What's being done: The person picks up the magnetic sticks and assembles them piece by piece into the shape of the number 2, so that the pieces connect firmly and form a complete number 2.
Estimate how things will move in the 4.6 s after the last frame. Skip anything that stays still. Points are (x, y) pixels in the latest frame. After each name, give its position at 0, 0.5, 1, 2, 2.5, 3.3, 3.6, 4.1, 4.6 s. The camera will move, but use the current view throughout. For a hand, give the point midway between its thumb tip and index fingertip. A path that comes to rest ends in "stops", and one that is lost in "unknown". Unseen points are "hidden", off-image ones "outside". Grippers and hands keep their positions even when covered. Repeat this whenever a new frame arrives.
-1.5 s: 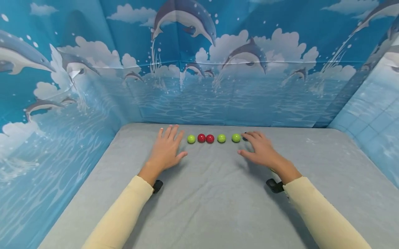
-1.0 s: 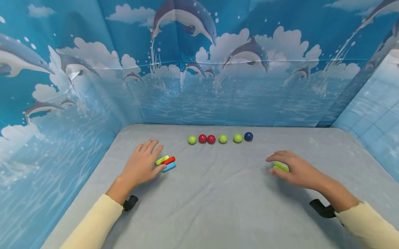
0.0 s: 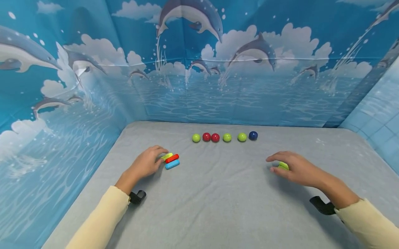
yellow-green magnetic stick: (167, 156) (168, 156) (169, 155) (188, 158) (205, 165) (230, 166) stops
left hand: (172, 156) (173, 157) (172, 159) (192, 161) (210, 168) (235, 167) stops
right hand: (274, 166) (269, 166) (273, 163) (275, 165) (273, 166) (262, 165) (259, 160) (258, 145) (251, 135)

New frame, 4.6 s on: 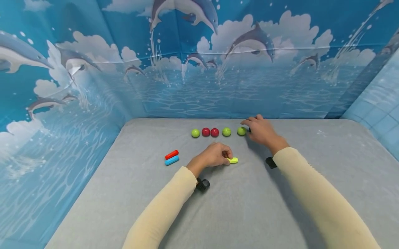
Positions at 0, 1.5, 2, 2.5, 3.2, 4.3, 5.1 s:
yellow-green magnetic stick: (232, 160) (231, 161) (231, 161) (231, 160) (232, 160) (229, 150) (233, 150)
green magnetic ball: (242, 131) (247, 150) (244, 150) (246, 152) (246, 152) (243, 149) (243, 149)
left hand: (236, 163) (237, 162) (236, 162) (237, 162) (237, 161) (233, 151) (237, 150)
right hand: (251, 129) (251, 151) (248, 150) (251, 153) (251, 153) (247, 149) (248, 149)

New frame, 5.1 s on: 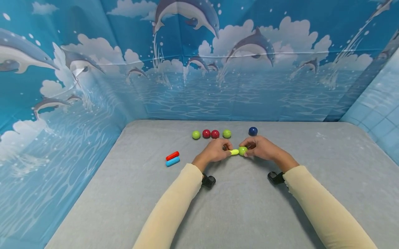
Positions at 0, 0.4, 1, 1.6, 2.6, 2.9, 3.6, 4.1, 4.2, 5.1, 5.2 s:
green magnetic ball: (227, 134) (227, 134) (227, 134) (227, 134) (227, 134) (227, 136) (225, 142) (225, 144) (225, 144) (208, 150) (210, 151)
left hand: (237, 152) (237, 152) (238, 152) (238, 152) (229, 136) (233, 137) (232, 141) (232, 142) (233, 143) (216, 150) (218, 150)

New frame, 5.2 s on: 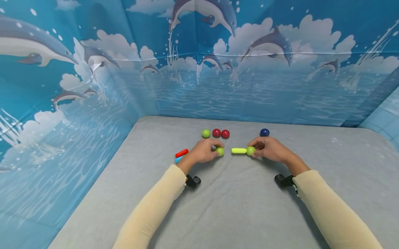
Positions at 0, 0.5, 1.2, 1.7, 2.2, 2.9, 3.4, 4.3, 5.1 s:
left hand: (228, 151) (233, 152) (233, 153) (233, 152) (232, 152) (230, 150) (232, 148) (248, 150) (248, 150)
right hand: (256, 151) (254, 151) (254, 151) (254, 152) (253, 152) (252, 151) (260, 150) (306, 173) (296, 174)

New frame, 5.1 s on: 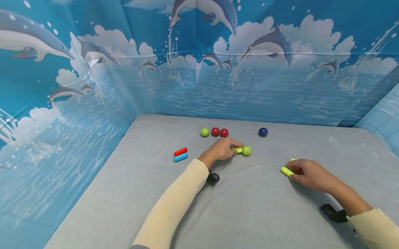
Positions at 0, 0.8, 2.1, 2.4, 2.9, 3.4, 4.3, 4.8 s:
yellow-green magnetic stick: (288, 172) (286, 174) (254, 161) (253, 161) (250, 160) stops
right hand: (293, 173) (288, 171) (258, 160) (257, 160) (255, 158) (254, 159) (257, 155) (270, 143)

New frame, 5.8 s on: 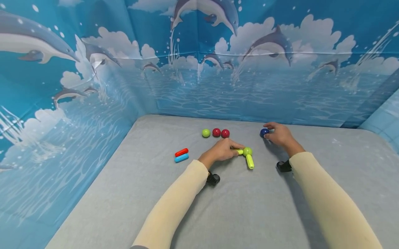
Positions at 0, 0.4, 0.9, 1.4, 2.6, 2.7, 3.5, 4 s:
dark blue magnetic ball: (264, 133) (266, 135) (268, 141) (272, 157) (263, 182) (261, 179) (254, 175) (253, 173)
right hand: (271, 131) (271, 134) (272, 141) (276, 158) (269, 182) (267, 181) (262, 176) (260, 175)

